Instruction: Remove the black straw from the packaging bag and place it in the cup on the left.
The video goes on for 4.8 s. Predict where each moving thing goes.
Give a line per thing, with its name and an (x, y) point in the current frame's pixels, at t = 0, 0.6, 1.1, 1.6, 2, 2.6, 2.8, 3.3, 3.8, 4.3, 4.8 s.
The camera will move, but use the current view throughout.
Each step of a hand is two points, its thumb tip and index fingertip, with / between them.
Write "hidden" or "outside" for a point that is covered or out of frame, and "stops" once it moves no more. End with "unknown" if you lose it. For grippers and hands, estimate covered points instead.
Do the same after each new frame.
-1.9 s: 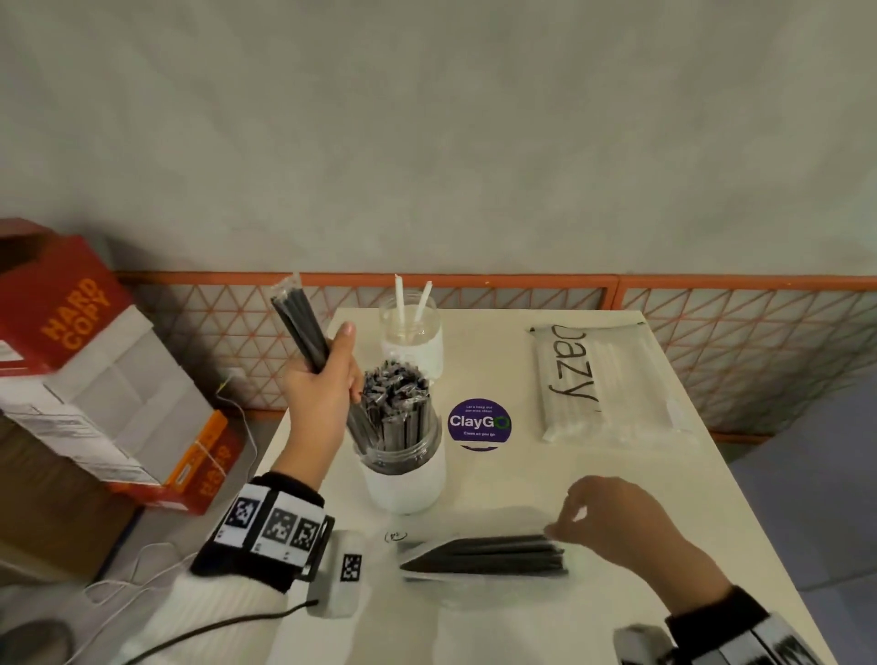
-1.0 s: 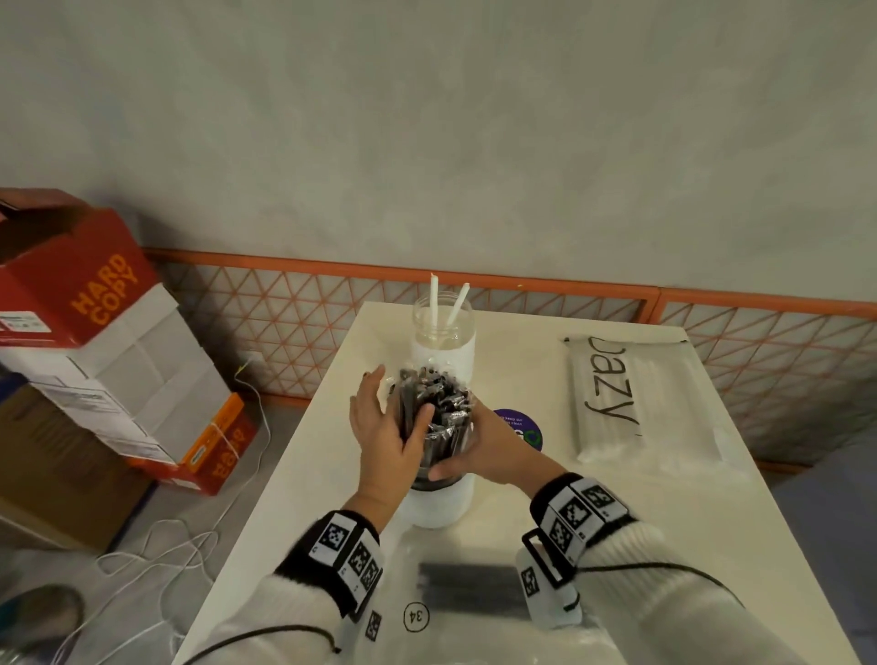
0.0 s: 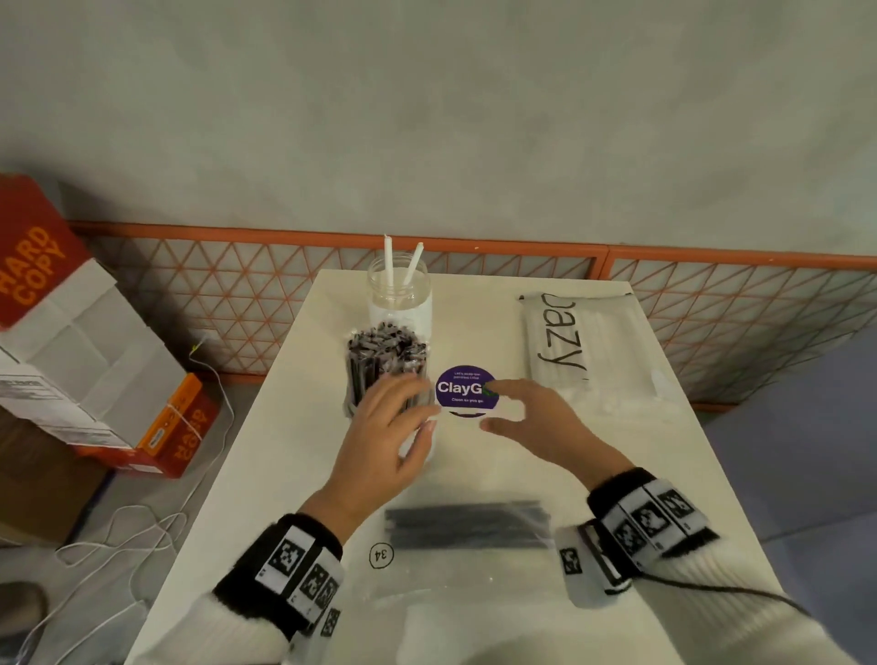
bundle of black wrapped straws: (467, 525) (486, 543) (492, 531) (506, 542) (498, 516) (445, 398) (369, 364) (315, 322) (373, 354) hidden hidden
clear plastic bag: (466, 562) (500, 569) (501, 556) (512, 550) (514, 544) (434, 553) stops
left hand: (431, 421)/(438, 404) (472, 524)/(478, 522) (527, 510)/(525, 506) (509, 550)/(516, 526) (512, 518)/(519, 503) (484, 379)/(475, 401) (410, 329)/(405, 369) (338, 290)/(335, 328) (389, 339)/(382, 332) (415, 313)/(425, 299) (414, 362)/(411, 330)
right hand: (478, 423)/(487, 383) (552, 552)/(544, 557) (575, 547)/(554, 468) (604, 559)/(571, 478) (605, 547)/(575, 469) (566, 516)/(565, 504) (541, 485)/(543, 446) (388, 429)/(405, 339) (381, 422)/(388, 345) (378, 417)/(392, 346) (375, 418)/(390, 348)

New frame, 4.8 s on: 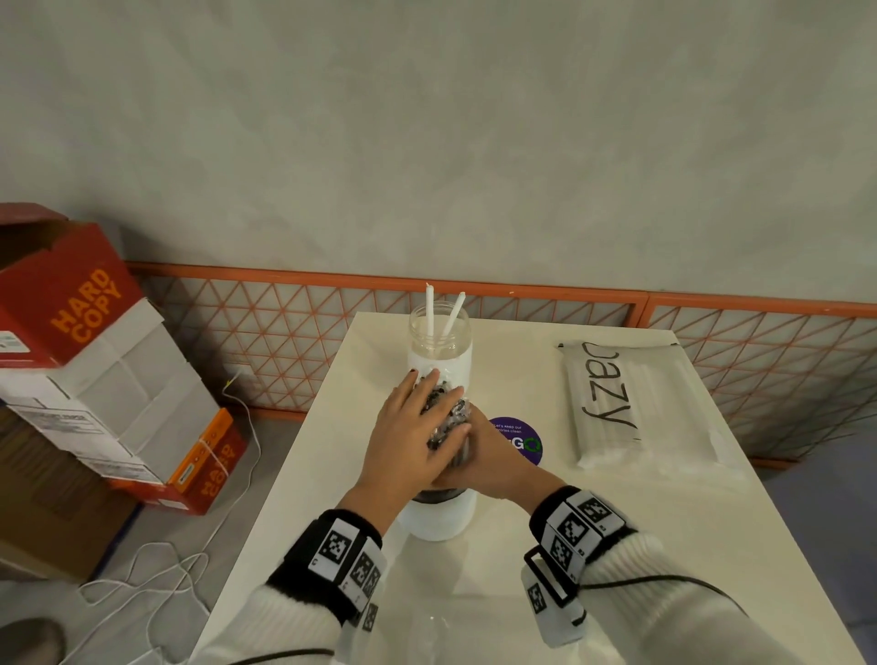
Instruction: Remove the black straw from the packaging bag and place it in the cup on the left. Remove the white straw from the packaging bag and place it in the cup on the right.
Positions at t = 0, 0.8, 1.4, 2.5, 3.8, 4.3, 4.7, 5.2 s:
clear cup with white sleeve for white straws: (441, 347) (441, 347) (441, 347) (444, 354) (503, 294) (551, 388) (506, 525) (495, 566)
frosted Dazy zip bag: (639, 407) (639, 407) (639, 407) (639, 407) (631, 411) (669, 373) (671, 467) (702, 584)
left hand: (465, 425)/(460, 389) (462, 439)/(450, 412) (512, 604)/(505, 596) (458, 339)/(453, 314) (493, 297)/(498, 300) (563, 401)/(571, 409) (517, 550)/(540, 558) (640, 521)/(599, 498)
right hand: (422, 482)/(436, 405) (546, 652)/(532, 562) (759, 640)/(795, 613) (602, 434)/(637, 397) (653, 435)/(682, 444) (684, 413)/(701, 395) (706, 524)/(729, 502) outside/(774, 597)

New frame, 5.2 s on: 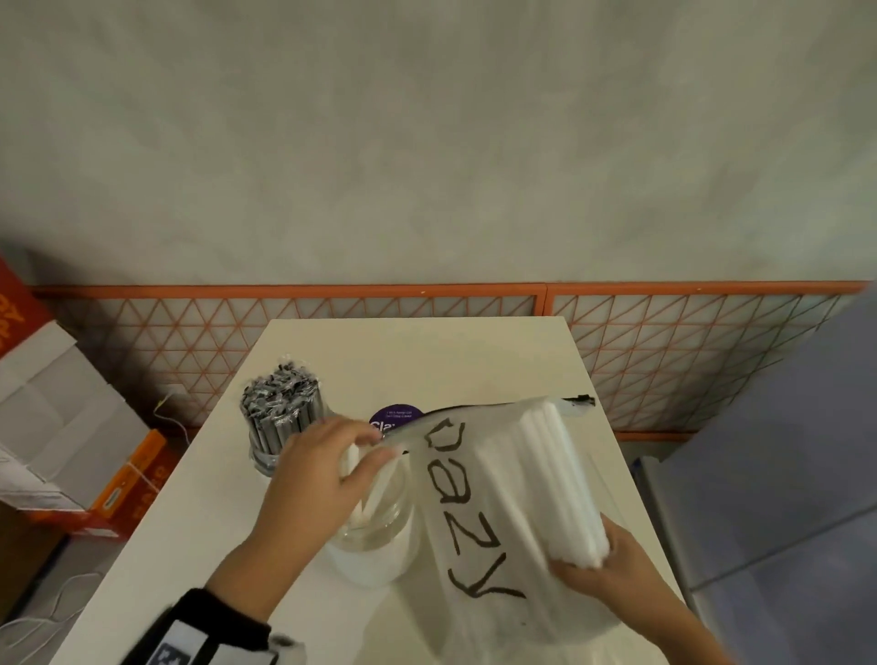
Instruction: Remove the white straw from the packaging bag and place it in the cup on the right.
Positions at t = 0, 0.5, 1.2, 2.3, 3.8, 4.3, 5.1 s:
frosted Dazy zip bag: (510, 518) (506, 574) (522, 583) (463, 534) (432, 537) (477, 555) (488, 523)
left hand: (394, 453)/(386, 444) (520, 458)/(529, 465) (562, 430)/(556, 415) (328, 480)/(331, 485) (422, 413)/(423, 408) (461, 447)/(493, 416) (420, 506)/(446, 443)
right hand: (554, 572)/(554, 518) (549, 632)/(542, 570) (571, 433)/(566, 420) (611, 389)/(601, 403) (538, 545)/(517, 551) (525, 515)/(520, 498) (556, 531)/(521, 462)

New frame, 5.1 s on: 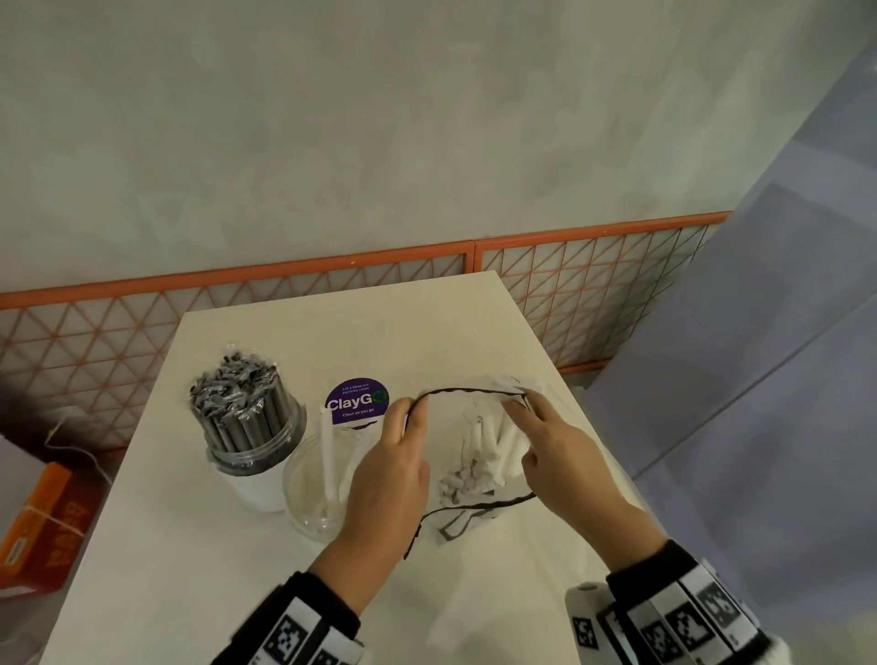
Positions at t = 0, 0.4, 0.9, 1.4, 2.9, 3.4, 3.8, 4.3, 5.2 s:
frosted Dazy zip bag: (476, 466) (501, 473) (513, 447) (514, 462) (516, 472) (515, 465) (504, 467) (490, 468) (487, 472)
bundle of white wrapped straws: hidden hidden hidden hidden (513, 477) (523, 465) (511, 401) (317, 331) (328, 457)
left hand: (412, 466)/(427, 401) (428, 481)/(454, 438) (516, 457)/(519, 457) (499, 451)/(488, 452) (530, 471)/(529, 466) (517, 470)/(527, 471) (539, 372)/(520, 382) (302, 231)/(302, 259) (447, 417)/(439, 413)
right hand: (538, 458)/(497, 405) (571, 447)/(540, 393) (541, 434)/(514, 374) (540, 454)/(512, 384) (566, 455)/(539, 400) (565, 447)/(541, 389) (556, 442)/(531, 386) (531, 444)/(510, 388) (532, 449)/(515, 387)

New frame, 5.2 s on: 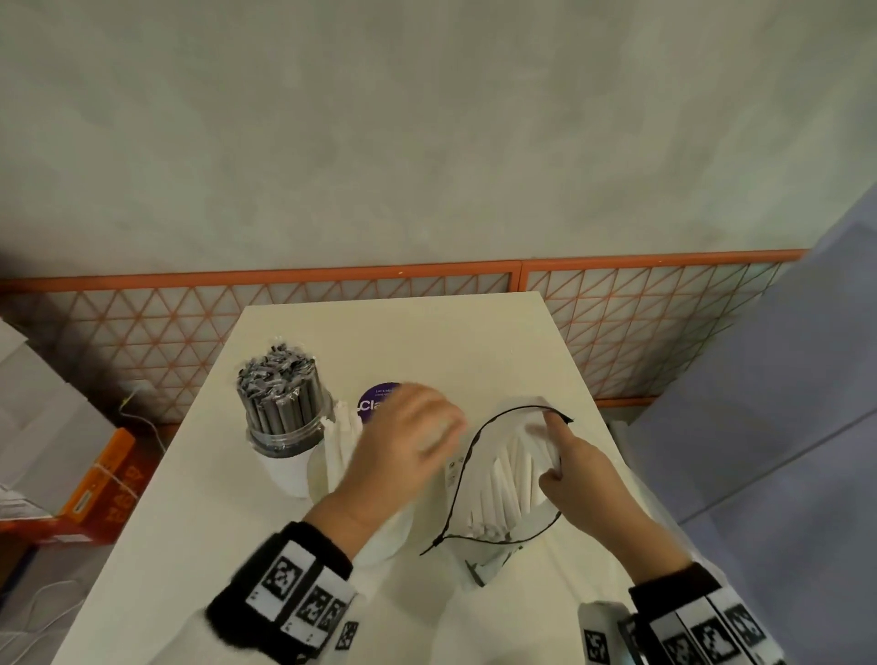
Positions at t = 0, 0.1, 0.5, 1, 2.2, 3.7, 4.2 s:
frosted Dazy zip bag: (502, 487) (503, 489) (505, 497) (507, 488) (485, 479) (502, 493) (503, 482)
bundle of white wrapped straws: hidden hidden hidden (507, 479) (350, 419) hidden hidden
left hand: (463, 423)/(457, 419) (496, 490)/(505, 494) (488, 503)/(524, 507) (511, 490)/(522, 479) (378, 365)/(355, 361) (498, 512)/(519, 502) (490, 510)/(514, 519)
right hand: (549, 470)/(539, 405) (551, 470)/(541, 404) (552, 484)/(528, 423) (554, 480)/(541, 417) (528, 467)/(518, 401) (543, 501)/(519, 433) (551, 491)/(526, 415)

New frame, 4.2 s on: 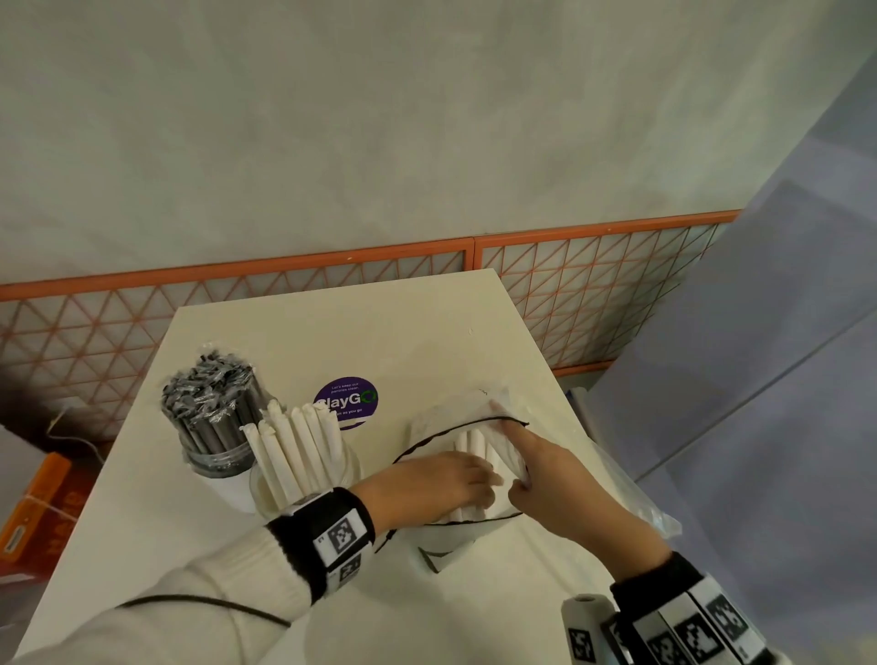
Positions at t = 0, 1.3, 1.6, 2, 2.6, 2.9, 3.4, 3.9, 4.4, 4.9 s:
bundle of white wrapped straws: (471, 476) (469, 424) (393, 339) (248, 394) (308, 457) hidden hidden hidden hidden hidden
bundle of white wrapped straws: hidden hidden hidden hidden hidden hidden hidden hidden (462, 499) (460, 474)
left hand: (456, 503)/(481, 509) (493, 389)/(489, 383) (396, 287)/(399, 279) (252, 328)/(254, 323) (321, 408)/(290, 375) (346, 419)/(349, 393) (453, 476)/(454, 476) (448, 503)/(480, 502) (439, 520)/(457, 522) (447, 489)/(473, 476)
right hand: (515, 480)/(485, 404) (502, 461)/(491, 395) (495, 463)/(487, 394) (484, 461)/(471, 393) (486, 469)/(475, 400) (490, 472)/(474, 406) (499, 467)/(484, 401) (506, 479)/(482, 417) (493, 486)/(471, 431) (505, 470)/(486, 405)

